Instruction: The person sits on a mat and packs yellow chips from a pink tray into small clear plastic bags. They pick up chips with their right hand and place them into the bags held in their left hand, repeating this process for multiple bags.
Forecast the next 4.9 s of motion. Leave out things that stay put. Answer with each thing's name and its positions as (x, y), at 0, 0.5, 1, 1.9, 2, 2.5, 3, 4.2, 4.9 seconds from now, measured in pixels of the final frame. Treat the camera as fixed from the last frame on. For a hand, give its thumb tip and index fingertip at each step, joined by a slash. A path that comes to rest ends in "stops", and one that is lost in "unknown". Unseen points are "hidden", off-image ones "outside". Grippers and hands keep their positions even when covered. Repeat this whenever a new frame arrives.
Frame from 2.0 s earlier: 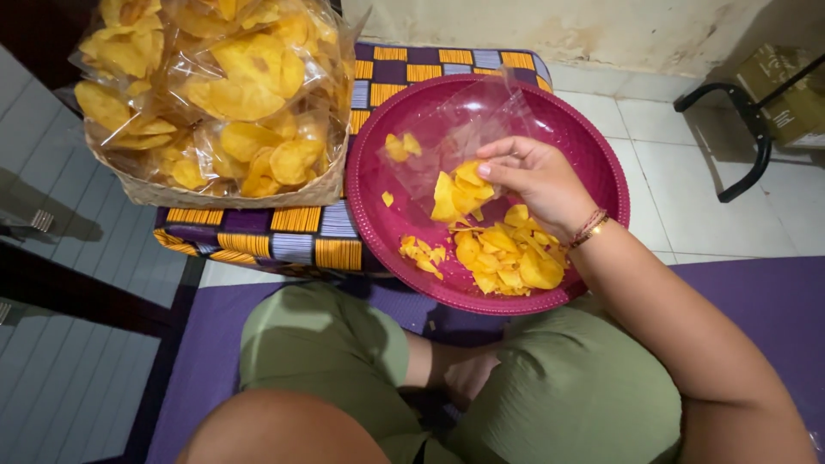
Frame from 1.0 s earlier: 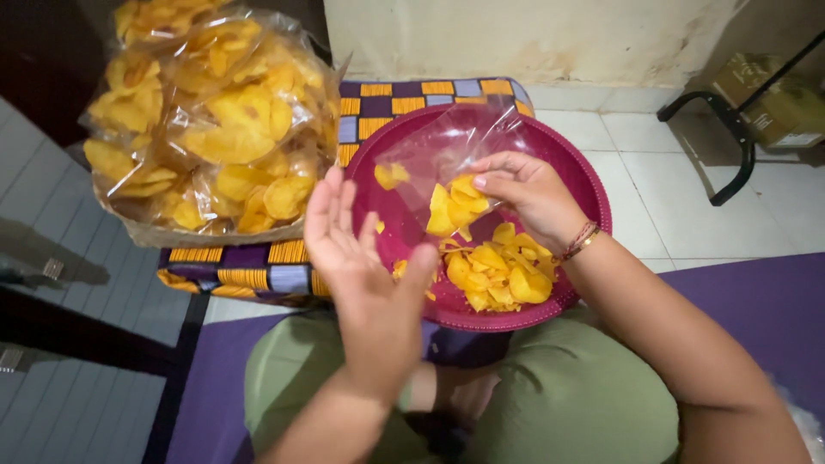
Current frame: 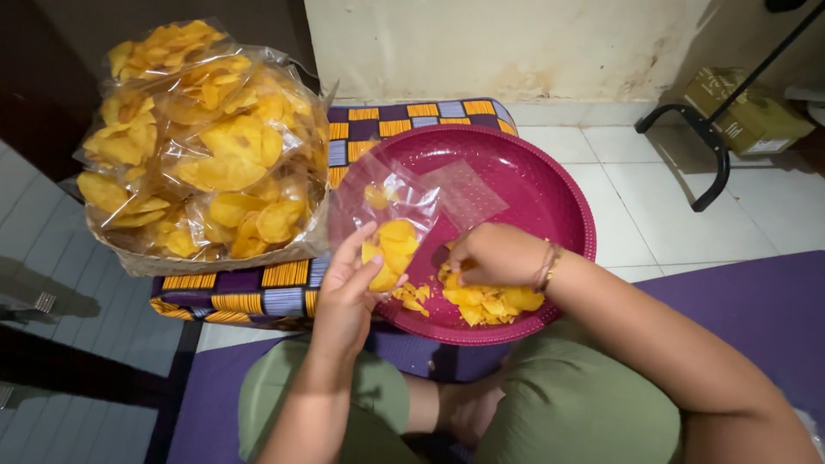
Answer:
clear plastic bag with chips: (387, 229) (417, 239) (438, 246) (388, 224) (389, 223) (431, 234) (402, 226) (395, 229) (434, 240)
small round yellow chip: (450, 272) (470, 190) (435, 229) (368, 217) (372, 216) (422, 232) hidden hidden hidden
yellow chip: hidden hidden hidden (459, 261) (465, 255) (482, 198) hidden hidden hidden
yellow chip: hidden hidden hidden hidden hidden hidden hidden (471, 257) (466, 211)
left hand: (379, 256)/(370, 222) (402, 268)/(399, 225) (423, 271)/(419, 231) (378, 263)/(373, 224) (381, 263)/(376, 224) (423, 275)/(417, 231) (395, 267)/(386, 220) (386, 266)/(371, 216) (426, 282)/(416, 228)
right hand: (461, 283)/(462, 277) (484, 193)/(481, 194) (455, 221)/(445, 217) (460, 273)/(462, 262) (468, 266)/(465, 259) (484, 192)/(489, 194) (484, 190)/(478, 192) (474, 264)/(470, 254) (480, 202)/(477, 187)

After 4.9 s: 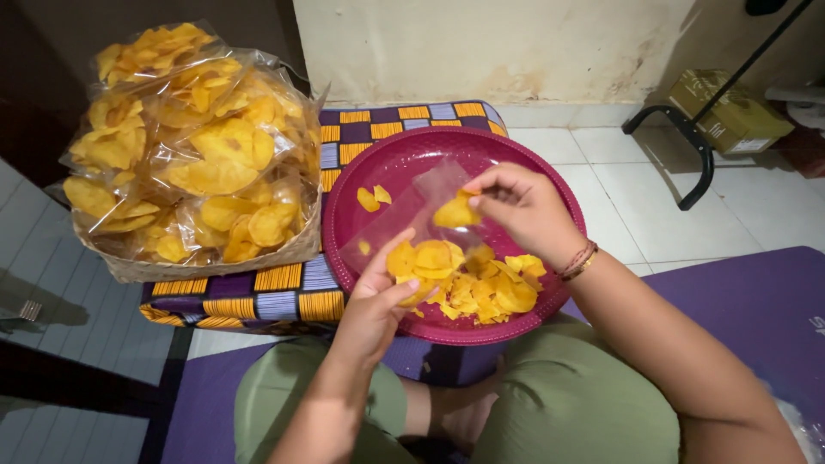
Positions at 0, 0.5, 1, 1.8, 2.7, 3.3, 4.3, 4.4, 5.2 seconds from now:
clear plastic bag with chips: (425, 242) (432, 254) (384, 235) (343, 237) (422, 253) (390, 237) (433, 260) (432, 267) (436, 269)
yellow chip: (456, 213) (411, 243) (345, 244) (312, 248) hidden hidden hidden hidden hidden
yellow chip: hidden hidden hidden (434, 260) (446, 232) (396, 209) (412, 249) (411, 250) hidden
left hand: (418, 284)/(406, 230) (436, 279)/(423, 241) (370, 252)/(366, 227) (332, 250)/(337, 223) (425, 280)/(411, 237) (389, 269)/(379, 219) (382, 257)/(396, 227) (382, 257)/(396, 230) (392, 275)/(385, 266)
right hand: (470, 204)/(467, 189) (440, 235)/(435, 218) (467, 238)/(450, 226) (441, 269)/(428, 254) (451, 217)/(450, 216) (441, 226)/(424, 225) (472, 225)/(456, 234) (470, 222)/(446, 225) (462, 243)/(448, 225)

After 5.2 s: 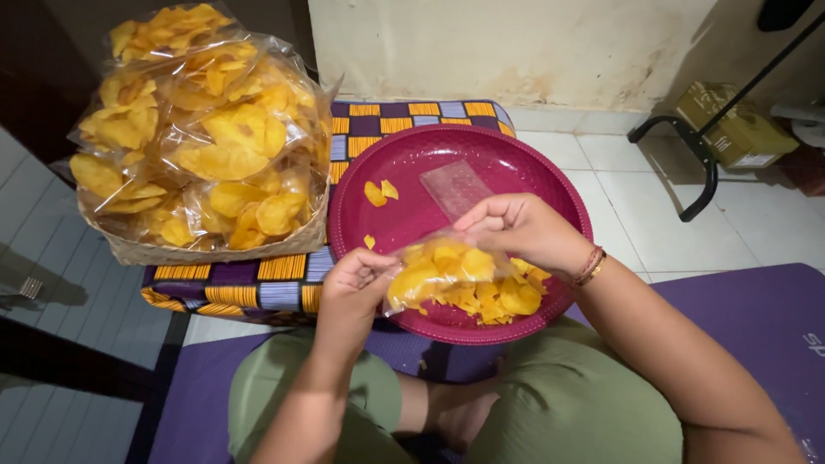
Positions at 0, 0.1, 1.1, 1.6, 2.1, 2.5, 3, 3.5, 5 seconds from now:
clear plastic bag with chips: (442, 268) (430, 255) (148, 212) (188, 223) stops
empty clear plastic bag: (458, 192) (458, 192) (458, 192) (458, 192) (458, 192) (465, 194) (442, 198) (423, 222) (446, 281)
left hand: (397, 272)/(391, 263) (396, 268)/(387, 270) (103, 223)/(74, 201) (127, 221)/(74, 194) (398, 261)/(416, 246) (415, 265)/(420, 243) (413, 274)/(410, 245) (415, 261)/(358, 210) (422, 268)/(432, 265)
right hand: (470, 244)/(456, 225) (467, 234)/(455, 229) (463, 240)/(467, 242) (464, 239)/(463, 239) (483, 243)/(476, 217) (489, 235)/(478, 234) (484, 207)/(475, 200) (472, 219)/(469, 191) (449, 243)/(443, 246)

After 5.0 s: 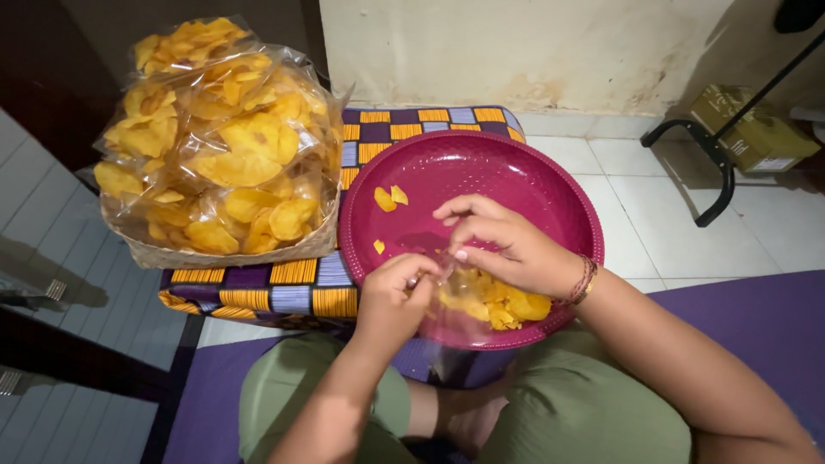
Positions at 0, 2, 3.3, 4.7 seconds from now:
empty clear plastic bag: (454, 296) (424, 232) (449, 220) (446, 214)
left hand: (431, 276)/(442, 273) (294, 386)/(277, 375) (449, 174)/(428, 175) (431, 196)/(436, 181)
right hand: (458, 251)/(452, 255) (432, 213)/(436, 189) (449, 193)/(443, 181) (438, 213)/(442, 208)

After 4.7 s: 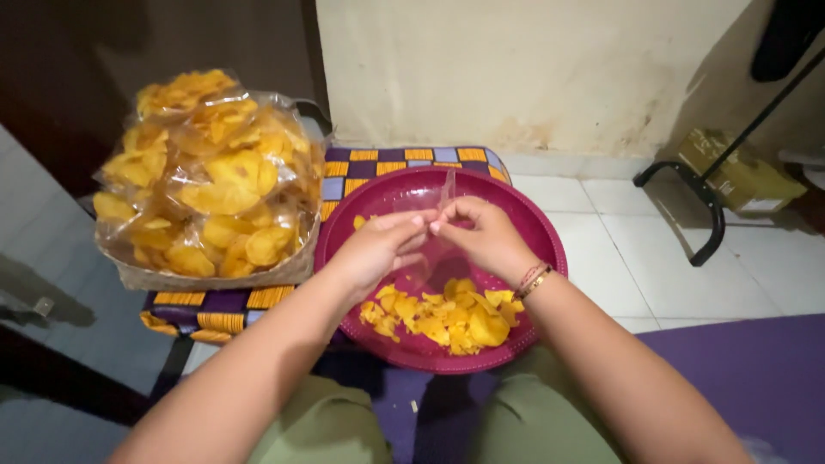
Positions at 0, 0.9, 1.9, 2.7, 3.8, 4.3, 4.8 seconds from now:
empty clear plastic bag: (432, 226) (420, 223) (429, 227) (424, 240) (424, 236) (416, 242) (410, 245)
left hand: (424, 217)/(431, 204) (415, 221)/(428, 204) (389, 251)/(391, 202) (416, 233)/(423, 183) (421, 257)/(422, 226) (416, 258)/(424, 226) (418, 260)/(431, 202)
right hand: (433, 233)/(436, 230) (434, 220)/(435, 217) (470, 192)/(464, 191) (443, 200)/(431, 197) (438, 200)/(434, 190) (440, 215)/(428, 202) (418, 248)/(416, 244)

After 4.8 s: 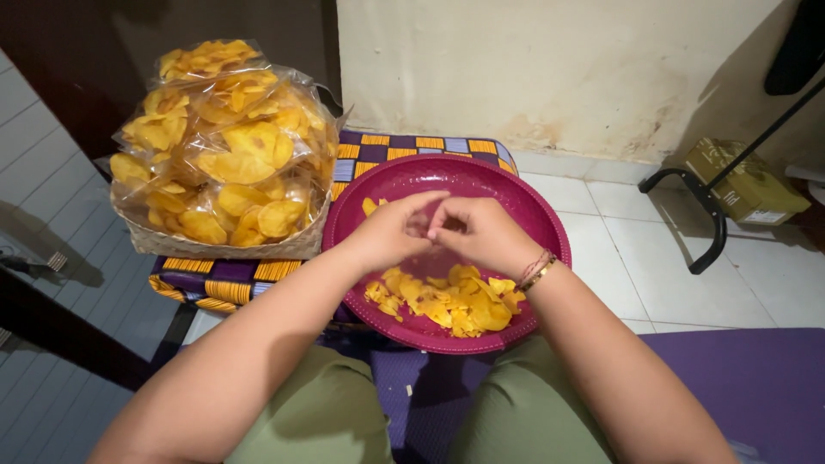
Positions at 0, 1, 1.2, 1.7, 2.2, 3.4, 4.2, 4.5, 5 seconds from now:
empty clear plastic bag: (425, 235) (435, 219) (434, 216) (419, 215) (385, 175) stops
pile of yellow chips: (451, 300) (451, 300) (451, 300) (451, 300) (451, 300) (439, 299) (416, 278) stops
large yellow chip: hidden hidden hidden hidden hidden hidden (432, 283) (432, 283) (451, 244)
left hand: (433, 250)/(449, 193) (433, 204)/(445, 184) (430, 204)/(442, 178) (425, 210)/(431, 181) (371, 164)/(361, 141) (369, 163)/(354, 142) stops
right hand: (434, 238)/(432, 234) (459, 198)/(424, 200) (452, 199)/(423, 197) (462, 178)/(423, 194) (427, 242)/(421, 227) (461, 335)/(470, 261) (428, 243)/(428, 231) (451, 245)/(438, 229) (465, 245)/(468, 240)

